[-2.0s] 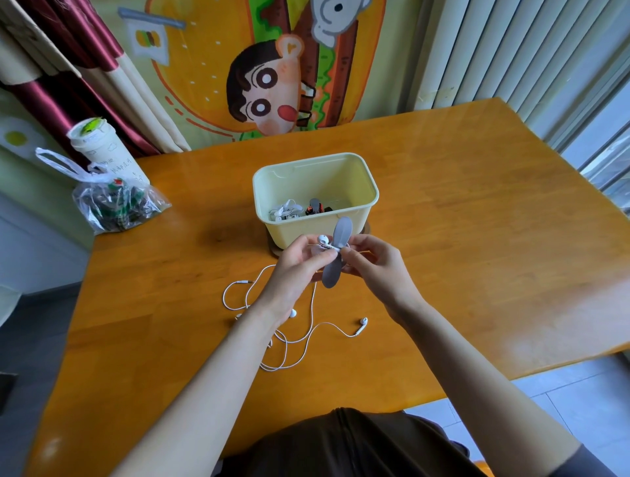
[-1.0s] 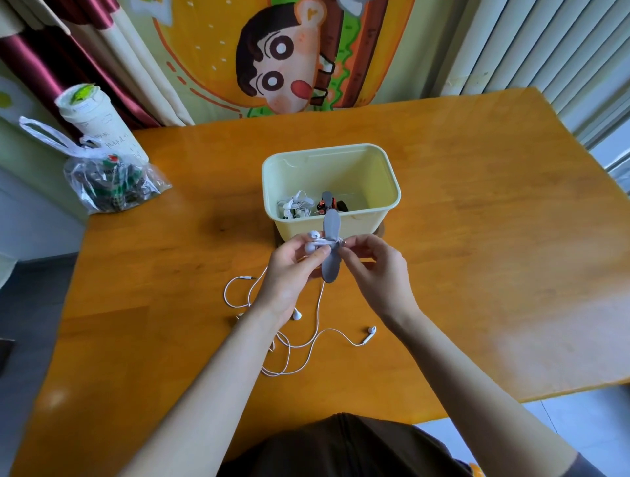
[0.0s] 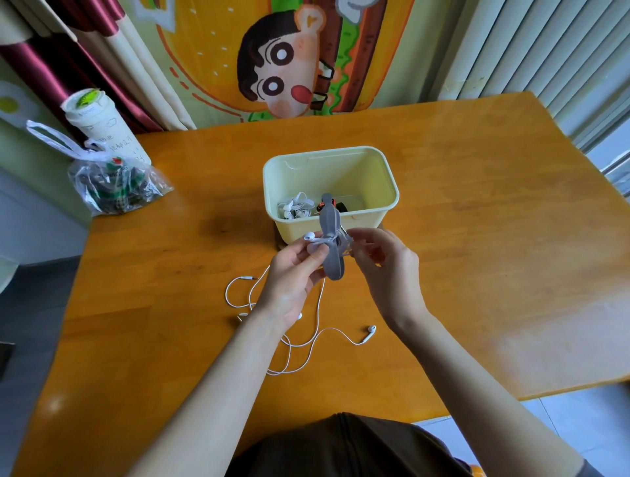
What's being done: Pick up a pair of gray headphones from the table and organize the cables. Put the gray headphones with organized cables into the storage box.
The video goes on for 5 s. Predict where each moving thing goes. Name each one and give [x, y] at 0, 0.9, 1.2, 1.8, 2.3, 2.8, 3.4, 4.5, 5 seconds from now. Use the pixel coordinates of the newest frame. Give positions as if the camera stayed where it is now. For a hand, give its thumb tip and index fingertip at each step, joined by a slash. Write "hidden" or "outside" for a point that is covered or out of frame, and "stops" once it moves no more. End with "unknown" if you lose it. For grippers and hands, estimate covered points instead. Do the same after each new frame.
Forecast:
earphones wound on gray cable winder: [331, 241] [323, 233] [331, 233] [336, 247] [339, 242] [335, 245] [347, 239] [337, 187] [297, 202]
left hand: [326, 248]/[330, 235] [325, 241]/[319, 222] [335, 244]/[327, 225] [343, 252]/[335, 237] [348, 251]/[346, 237] [325, 241]/[337, 233] [337, 236]/[346, 225] [275, 213]/[270, 197] [278, 216]/[273, 206]
right hand: [356, 242]/[346, 233] [343, 239]/[339, 230] [354, 235]/[358, 228] [349, 251]/[348, 247] [346, 243]/[347, 237] [343, 249]/[348, 245] [358, 240]/[356, 238] [336, 198]/[349, 181] [302, 212]/[308, 208]

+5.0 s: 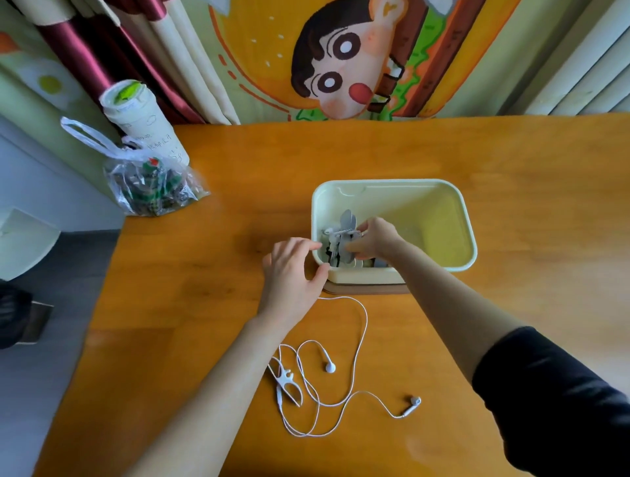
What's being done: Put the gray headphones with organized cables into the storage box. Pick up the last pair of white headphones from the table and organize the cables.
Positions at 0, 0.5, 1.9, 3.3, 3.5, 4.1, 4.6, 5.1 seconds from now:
white wired earphones: [328, 379] [328, 379] [320, 352] [319, 322] [345, 328] [340, 351] [357, 358] [356, 319]
white cable winder: [285, 380] [285, 380] [257, 372] outside stops
left hand: [325, 260]/[319, 244] [318, 265]/[313, 242] [258, 361]/[247, 359] [382, 348]/[380, 328] [371, 352]/[382, 357] [301, 336]/[312, 360] [374, 357]/[383, 320] [279, 331]/[286, 347]
right hand: [350, 249]/[357, 241] [358, 229]/[362, 209] [348, 361]/[331, 339] [373, 339]/[372, 313] [389, 331]/[391, 304] [387, 355]/[400, 381] [372, 347]/[382, 358] [458, 318]/[462, 337]

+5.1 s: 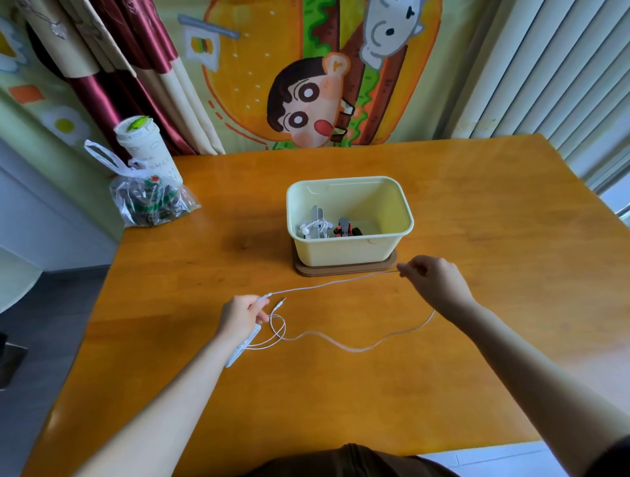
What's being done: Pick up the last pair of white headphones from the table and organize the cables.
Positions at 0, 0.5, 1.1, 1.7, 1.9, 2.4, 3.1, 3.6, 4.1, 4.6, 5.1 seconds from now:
white wired earphones: [328, 284] [322, 281] [323, 306] [332, 321] [340, 301] [325, 317] [329, 323] [343, 320] [328, 301] [339, 307] [339, 307]
white cable winder: [243, 346] [243, 346] [243, 346] [243, 346] [243, 346] [252, 332] [268, 330] [278, 330] [308, 324] [323, 312] [328, 308]
left hand: [265, 299]/[271, 311] [336, 294]/[339, 310] [330, 310]/[328, 327] [311, 312]/[316, 326] [321, 312]/[329, 323] [257, 343]/[253, 319] [272, 336]/[266, 330] [283, 338]/[276, 328] [305, 330]/[311, 327] [327, 312]/[336, 311] [332, 313]/[339, 308]
right hand: [400, 263]/[405, 278] [332, 307]/[326, 288] [327, 313]/[329, 311] [364, 318]/[357, 286] [320, 322]/[316, 308] [329, 324]/[324, 329] [322, 362]/[322, 329] [329, 346]/[328, 340] [316, 300]/[317, 302] [329, 304]/[329, 305] [333, 306]/[335, 307]

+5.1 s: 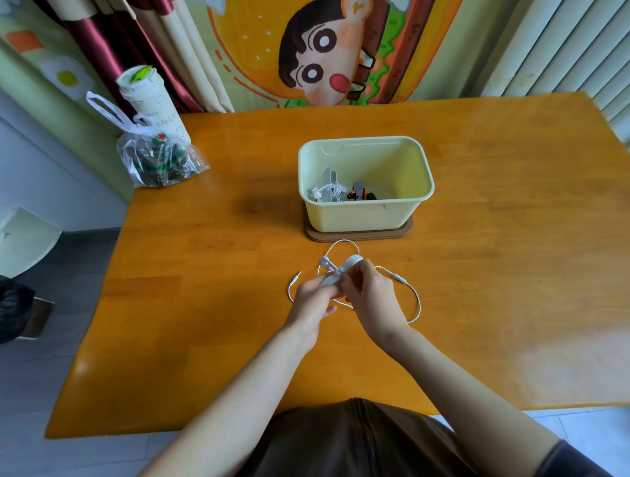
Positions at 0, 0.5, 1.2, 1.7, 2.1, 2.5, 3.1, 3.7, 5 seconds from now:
white wired earphones: [350, 272] [350, 274] [353, 273] [349, 276] [350, 276] [351, 278] [343, 274] [338, 277] [337, 271]
white cable winder: [341, 271] [338, 267] [341, 264] [337, 269] [345, 272] [348, 280] [332, 255] [329, 271] [329, 243]
left hand: [343, 279]/[350, 274] [330, 259]/[345, 265] [335, 257]/[346, 263] [331, 259]/[330, 251] [344, 265]/[350, 258] [347, 276]/[356, 266] [327, 253]/[334, 247] [323, 263]/[324, 253] [322, 245]/[324, 238]
right hand: [344, 272]/[346, 272] [338, 269]/[343, 272] [342, 265]/[349, 268] [353, 255]/[358, 238] [361, 253]/[361, 244] [367, 253]/[370, 250] [342, 279]/[340, 285] [345, 271]/[346, 275] [348, 271]/[343, 283]

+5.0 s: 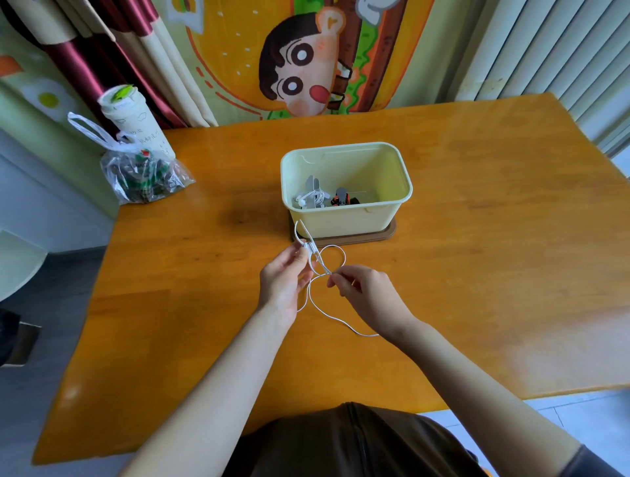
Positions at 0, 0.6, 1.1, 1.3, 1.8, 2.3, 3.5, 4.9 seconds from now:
white wired earphones: [322, 275] [338, 288] [335, 295] [338, 295] [335, 272] [325, 273] [332, 263] [331, 256]
white cable winder: [311, 248] [336, 283] [338, 289] [338, 287] [329, 245] [325, 258] [323, 238] [325, 233]
left hand: [306, 251]/[308, 244] [335, 278]/[345, 265] [337, 282]/[346, 273] [337, 281]/[350, 272] [324, 247]/[330, 237] [319, 258]/[323, 245] [321, 241]/[323, 231] [324, 238]/[327, 227]
right hand: [333, 274]/[328, 286] [348, 258]/[359, 260] [349, 258]/[358, 262] [353, 251]/[358, 265] [341, 264]/[336, 281] [335, 272]/[331, 280] [343, 266]/[338, 284] [345, 262]/[339, 280]

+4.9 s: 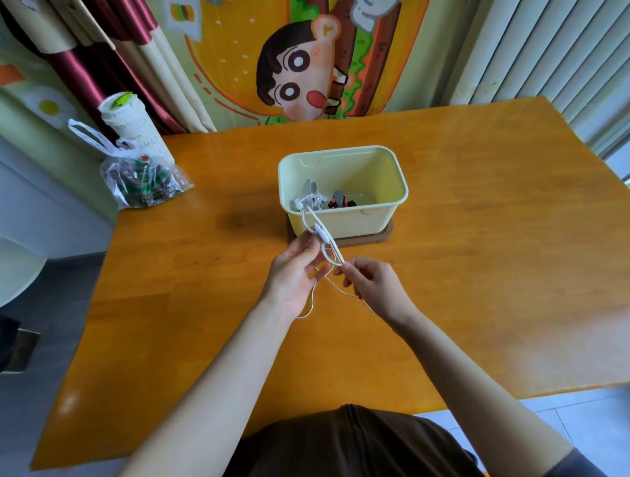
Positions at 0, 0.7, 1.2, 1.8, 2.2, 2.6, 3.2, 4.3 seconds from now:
white wired earphones: [328, 258] [339, 287] [342, 289] [332, 266] [321, 268] [349, 286] [342, 259] [349, 283]
white cable winder: [322, 235] [336, 272] [344, 278] [324, 236] [323, 257] [340, 278] [332, 238] [347, 285]
left hand: [321, 240]/[324, 229] [338, 270]/[344, 255] [345, 273]/[355, 261] [322, 239]/[322, 228] [318, 256]/[320, 243] [335, 277]/[339, 259] [328, 240]/[332, 228] [345, 282]/[354, 266]
right hand: [342, 263]/[336, 281] [356, 240]/[355, 256] [362, 239]/[363, 248] [342, 271]/[338, 291] [336, 268]/[330, 284] [368, 236]/[363, 249] [346, 264]/[339, 285] [367, 246]/[364, 258]

